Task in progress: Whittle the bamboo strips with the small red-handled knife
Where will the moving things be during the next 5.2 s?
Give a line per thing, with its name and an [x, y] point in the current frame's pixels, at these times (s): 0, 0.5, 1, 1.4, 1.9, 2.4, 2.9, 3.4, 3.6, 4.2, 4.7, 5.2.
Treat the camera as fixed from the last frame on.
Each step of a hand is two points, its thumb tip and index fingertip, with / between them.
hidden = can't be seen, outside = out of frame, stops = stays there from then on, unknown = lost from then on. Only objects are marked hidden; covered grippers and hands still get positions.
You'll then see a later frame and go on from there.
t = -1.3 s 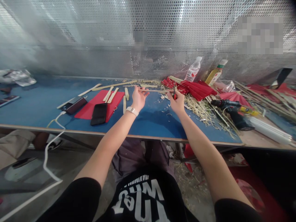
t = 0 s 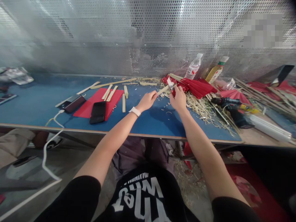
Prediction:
flat bamboo strip: [160, 93] [155, 84] [160, 89] [154, 83] [148, 80] [147, 79] [146, 78] [154, 81] [158, 83] [162, 87] [163, 89] [161, 90]
small red-handled knife: [173, 89] [171, 92] [169, 94] [170, 93] [168, 97] [188, 84] [195, 82] [175, 87] [167, 91] [163, 96] [165, 99] [163, 99]
left hand: [159, 95]/[157, 99] [153, 89]/[153, 94] [156, 92]/[155, 97] [150, 88]/[151, 93] [146, 84]/[147, 90] [146, 84]/[147, 90] [144, 83]/[146, 90] [152, 87]/[153, 89] [155, 88]/[155, 91] [160, 94]/[158, 95] [160, 97]/[158, 97] [158, 97]/[156, 97]
right hand: [169, 93]/[169, 90] [169, 93]/[172, 89] [168, 86]/[164, 93] [167, 88]/[165, 94] [163, 93]/[163, 97] [189, 81]/[183, 81] [194, 81]/[189, 76] [170, 87]/[168, 87] [164, 93]/[164, 92] [157, 97]/[162, 101] stops

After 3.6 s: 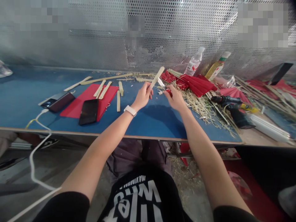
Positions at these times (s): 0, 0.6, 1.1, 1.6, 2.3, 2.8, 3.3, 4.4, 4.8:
flat bamboo strip: [155, 80] [161, 84] [161, 86] [159, 87] [156, 84] [161, 86] [161, 87] [163, 86] [164, 86]
small red-handled knife: [165, 88] [161, 94] [163, 97] [161, 97] [181, 85] [163, 95] stops
left hand: [153, 85]/[152, 89] [158, 91]/[155, 93] [158, 94]/[156, 95] [156, 95]/[153, 95] [158, 87]/[147, 96] [160, 91]/[157, 94] [162, 94]/[159, 97] [163, 95]/[163, 94] [164, 95]/[162, 95]
right hand: [162, 91]/[163, 89] [155, 95]/[160, 99] [155, 95]/[161, 101] [156, 94]/[160, 99] [177, 77]/[174, 87] [159, 91]/[163, 101] [158, 93]/[164, 102] stops

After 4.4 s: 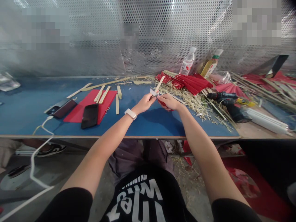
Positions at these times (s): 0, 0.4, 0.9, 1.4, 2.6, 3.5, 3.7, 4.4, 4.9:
small red-handled knife: [160, 98] [159, 97] [158, 95] [159, 95] [158, 93] [160, 95] [160, 96] [158, 94] [163, 89]
left hand: [159, 96]/[160, 95] [159, 95]/[159, 96] [157, 93]/[151, 99] [157, 94]/[155, 97] [158, 92]/[150, 100] [157, 92]/[157, 96] [158, 95]/[159, 95] [158, 94]/[153, 98] [156, 91]/[155, 93]
right hand: [154, 95]/[161, 102] [154, 94]/[161, 103] [153, 91]/[160, 100] [155, 91]/[161, 101] [154, 90]/[160, 100] [155, 91]/[162, 102] [154, 94]/[163, 103] [154, 91]/[162, 102] [161, 85]/[163, 96]

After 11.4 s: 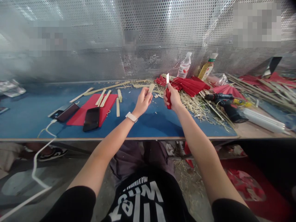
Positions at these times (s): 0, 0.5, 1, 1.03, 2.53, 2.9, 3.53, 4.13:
small red-handled knife: [168, 91] [169, 95] [169, 96] [169, 96] [162, 101] [168, 95] [160, 100] [171, 95]
right hand: [166, 79]/[165, 93] [167, 77]/[165, 92] [166, 82]/[168, 90] [166, 82]/[168, 89] [158, 108]/[158, 94] [165, 97]/[165, 87] [157, 103]/[156, 91] [168, 100]/[169, 88]

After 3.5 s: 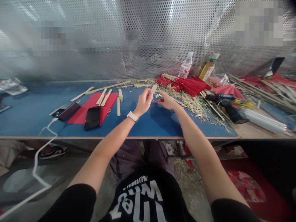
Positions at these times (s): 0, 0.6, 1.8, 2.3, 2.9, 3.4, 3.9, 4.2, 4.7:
small red-handled knife: [160, 100] [172, 95] [175, 91] [160, 92] [158, 95] [158, 96] [157, 94] [156, 93] [159, 92]
right hand: [158, 102]/[157, 90] [168, 99]/[170, 87] [171, 95]/[172, 90] [156, 94]/[159, 96] [154, 94]/[158, 100] [154, 94]/[159, 101] [154, 92]/[158, 101] [154, 90]/[157, 99] [159, 86]/[157, 96]

